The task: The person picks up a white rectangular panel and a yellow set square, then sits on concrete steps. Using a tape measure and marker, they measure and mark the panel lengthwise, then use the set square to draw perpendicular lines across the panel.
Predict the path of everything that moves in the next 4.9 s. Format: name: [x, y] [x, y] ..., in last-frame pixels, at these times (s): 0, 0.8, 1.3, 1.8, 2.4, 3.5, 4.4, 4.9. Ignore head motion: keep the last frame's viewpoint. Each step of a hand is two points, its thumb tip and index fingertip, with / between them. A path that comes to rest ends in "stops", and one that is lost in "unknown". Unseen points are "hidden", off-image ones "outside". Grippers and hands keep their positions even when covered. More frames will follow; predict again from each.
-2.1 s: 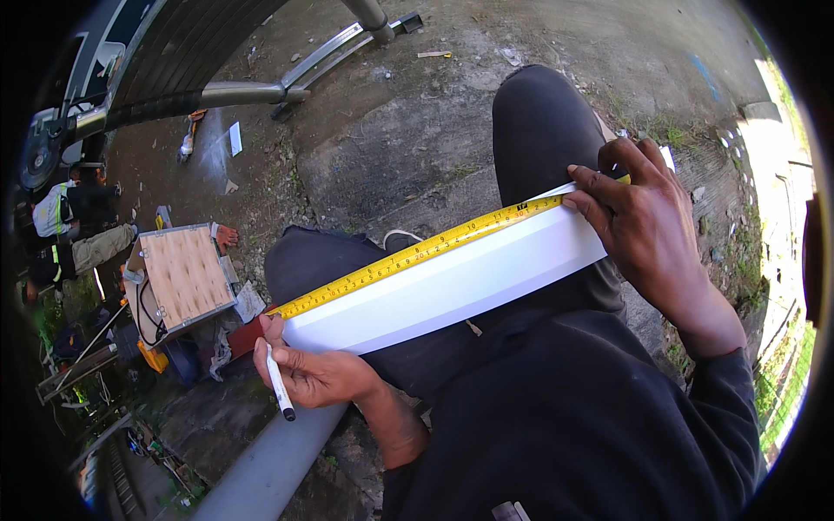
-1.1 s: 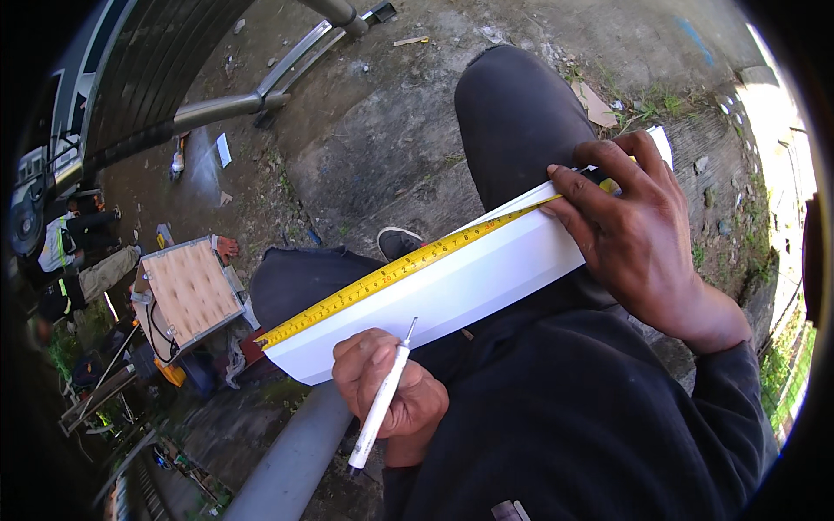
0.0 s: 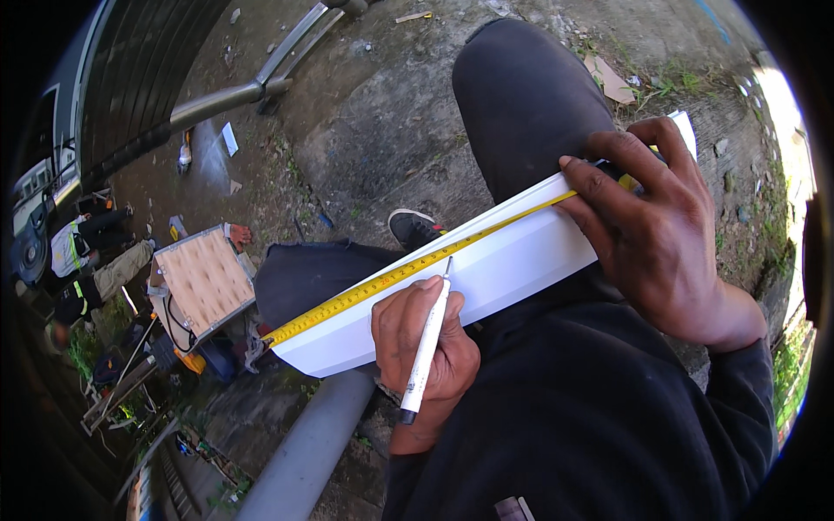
white rectangular panel: [489, 260] [488, 260] [487, 260] [489, 259] [472, 260] [459, 264] [442, 269] [402, 276]
yellow and black tape measure: [437, 255] [435, 256] [434, 256] [433, 255] [409, 246] [426, 316] [435, 317] [398, 302]
white marker with black end: [427, 344] [427, 344] [423, 341] [417, 342] [257, 386] [296, 378] [302, 357] [261, 381]
left hand: [452, 289]/[431, 275] [454, 290]/[431, 272] [451, 286]/[427, 271] [443, 292]/[419, 278] [263, 374]/[260, 359] [309, 368]/[304, 370] [335, 358]/[312, 346] [287, 355]/[270, 354]
right hand: [584, 201]/[576, 164] [581, 199]/[575, 161] [579, 198]/[574, 159] [579, 195]/[575, 156] [585, 168]/[582, 134] [581, 234]/[568, 209] [617, 226]/[589, 157] [581, 209]/[547, 138]

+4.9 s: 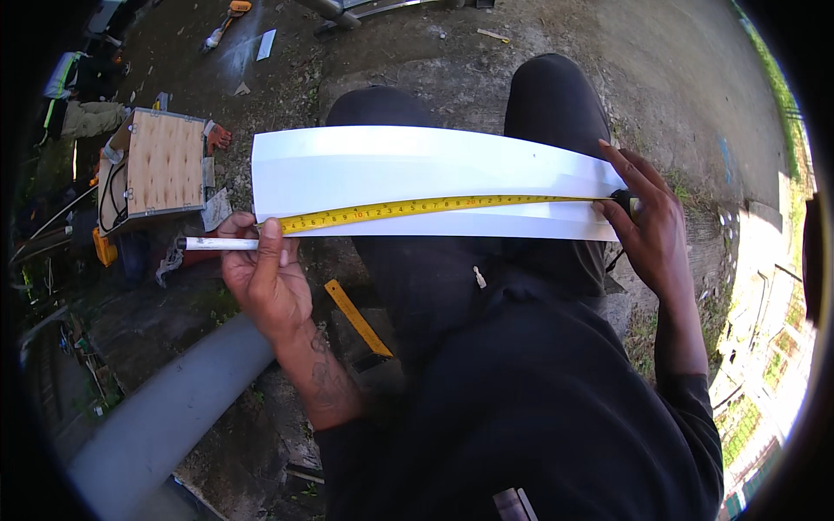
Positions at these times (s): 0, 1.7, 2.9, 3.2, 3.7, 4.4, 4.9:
white rectangular panel: [469, 180] [507, 175] [503, 165] [503, 166] [478, 194] [462, 114] [453, 112]
yellow and black tape measure: [450, 203] [456, 209] [461, 199] [460, 199] [439, 239] [423, 144] [428, 149]
white marker with black end: [222, 244] [226, 177] [237, 173] [235, 173] [235, 297] [197, 220] [218, 241]
left hand: [272, 224]/[250, 216] [273, 165]/[260, 151] [281, 162]/[268, 157] [279, 161]/[267, 150] [261, 255]/[251, 247] [231, 168]/[220, 161] [247, 197]/[244, 193]
right hand: [603, 206]/[605, 145] [581, 255]/[599, 189] [584, 239]/[606, 177] [586, 236]/[604, 172] [570, 232]/[564, 158] [567, 146]/[548, 88] [567, 145]/[558, 83]

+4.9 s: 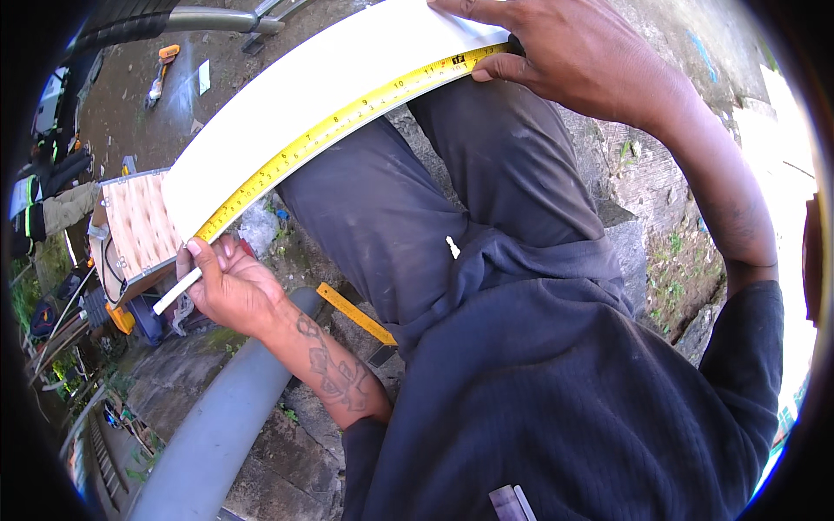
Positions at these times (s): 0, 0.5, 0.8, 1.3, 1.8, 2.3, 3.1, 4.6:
white rectangular panel: [345, 76] [360, 68] [362, 67] [356, 68] [359, 67] [354, 69] [361, 64] [370, 63]
yellow and black tape measure: [332, 126] [349, 116] [351, 117] [345, 118] [347, 115] [344, 117] [348, 115] [354, 112]
white marker with black end: [180, 289] [177, 279] [177, 277] [177, 277] [176, 278] [174, 276] [177, 271] [418, 185]
left hand: [192, 239]/[190, 236] [193, 240]/[190, 237] [194, 234]/[191, 231] [193, 234]/[188, 232] [191, 236]/[189, 232] [191, 238]/[188, 234] [180, 250]/[185, 233] [427, 143]/[423, 117]
right hand: [491, 61]/outside [501, 59]/outside [473, 64]/[454, 1] [494, 51]/[488, 19] [502, 43]/[501, 42] [529, 56]/[519, 56] [526, 56]/[509, 55] [522, 62]/[507, 54]

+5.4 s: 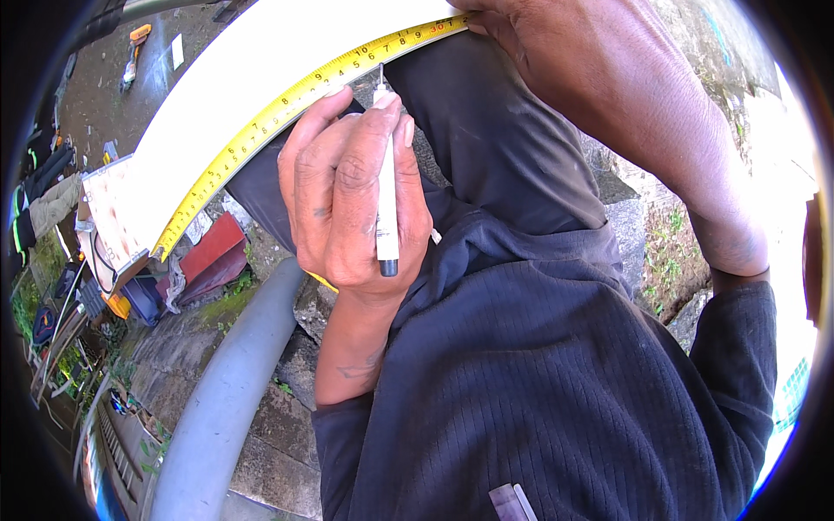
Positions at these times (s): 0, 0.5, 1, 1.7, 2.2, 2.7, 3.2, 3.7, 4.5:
white rectangular panel: [323, 34] [324, 32] [325, 29] [326, 28] [326, 29] [331, 27] [346, 17] [350, 17] [351, 12]
yellow and black tape measure: [305, 94] [311, 90] [312, 88] [319, 84] [322, 82] [326, 74] [298, 47] [204, 48] [637, 148]
white marker with black end: [386, 180] [384, 179] [384, 178] [382, 183] [380, 177] [386, 202] [108, 252] [121, 261] [146, 179]
left hand: [403, 117]/[393, 92] [400, 117]/[390, 92] [396, 120]/[389, 94] [402, 122]/[392, 97] [400, 117]/[390, 93] [401, 143]/[390, 122] [104, 183]/[87, 157] [113, 257]/[91, 209] [140, 150]/[143, 109]
right hand: [514, 31]/[502, 13] [517, 29]/[507, 17] [520, 27]/[507, 12] [519, 26]/[503, 12] [517, 27]/[500, 12] [508, 10]/[493, 2] [481, 26]/[461, 7] [486, 32]/[459, 24] [594, 155]/[607, 86]

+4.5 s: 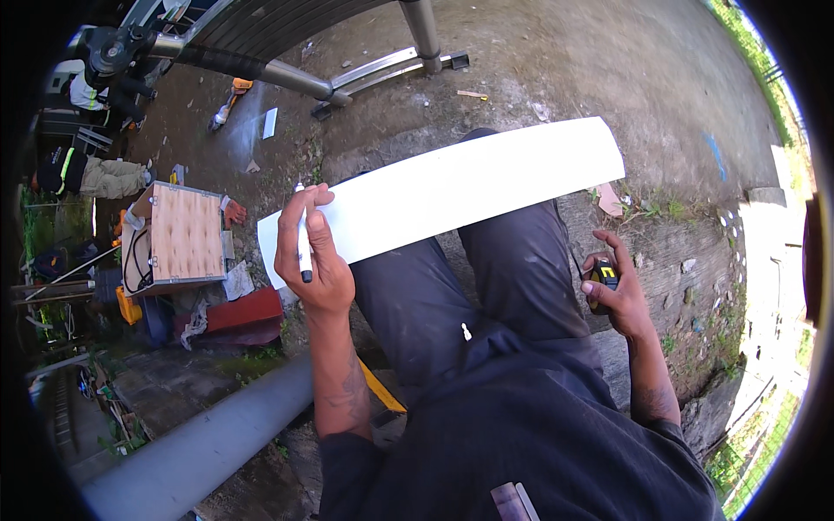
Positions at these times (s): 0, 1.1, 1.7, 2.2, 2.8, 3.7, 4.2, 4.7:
white rectangular panel: [450, 186] [443, 187] [426, 174] [419, 195] [451, 203] [475, 193] [475, 193] [492, 188]
yellow and black tape measure: [602, 280] [607, 363] stops
white marker with black end: [304, 234] [325, 227] [270, 385] [361, 384] [356, 386] [257, 368] [280, 202] [365, 165]
yellow set square with black handle: [382, 392] [382, 392] [382, 392] [382, 392] [368, 380] [372, 317] [459, 181] [477, 159]
left hand: [311, 215]/[314, 189] [345, 212]/[335, 189] [279, 367]/[245, 364] [383, 385]/[344, 382] [379, 388]/[343, 384] [322, 366]/[218, 310] [342, 244]/[230, 151] [401, 217]/[355, 126]
right hand: [581, 290]/[597, 239] [620, 265]/[628, 244] [532, 209]/[492, 122] [533, 240]/[494, 126] [527, 235]/[491, 132] [403, 408]/[385, 372] [430, 286]/[416, 291] [443, 285]/[432, 277]

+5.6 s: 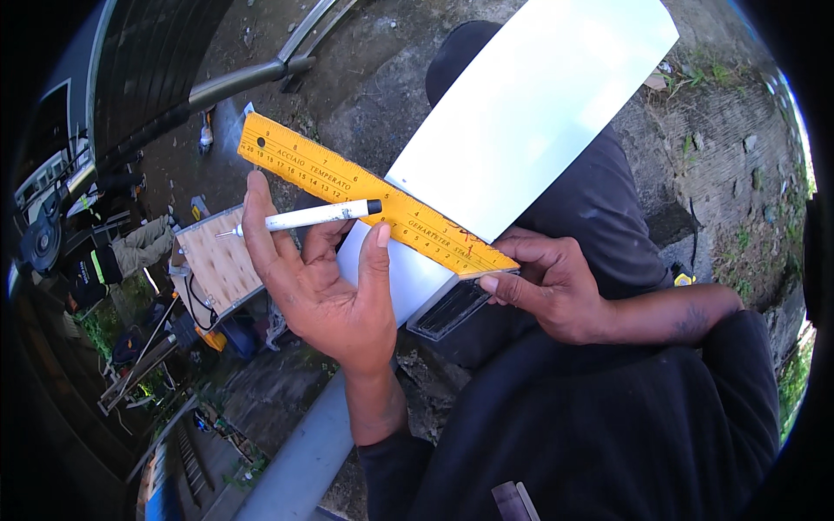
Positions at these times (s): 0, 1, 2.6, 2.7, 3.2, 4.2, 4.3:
white rectangular panel: [489, 141] [475, 155] [479, 170] [480, 172] [480, 164] [472, 161] [473, 160]
white marker with black end: [308, 216] [308, 193] [310, 199] [313, 200] [315, 192] [309, 210] [310, 208]
yellow set square with black handle: [378, 201] [392, 209] [393, 208] [393, 208] [396, 200] [394, 221] [396, 219]
left hand: [376, 224]/[246, 192] [364, 201]/[253, 171] [377, 204]/[262, 169] [379, 204]/[261, 169] [382, 202]/[268, 161] [371, 220]/[249, 183] [371, 220]/[249, 182]
right hand: [484, 285]/[467, 263] [475, 285]/[463, 259] [491, 288]/[478, 242] [491, 288]/[478, 241] [492, 278]/[487, 222] [482, 290]/[475, 241] [482, 289]/[474, 242]

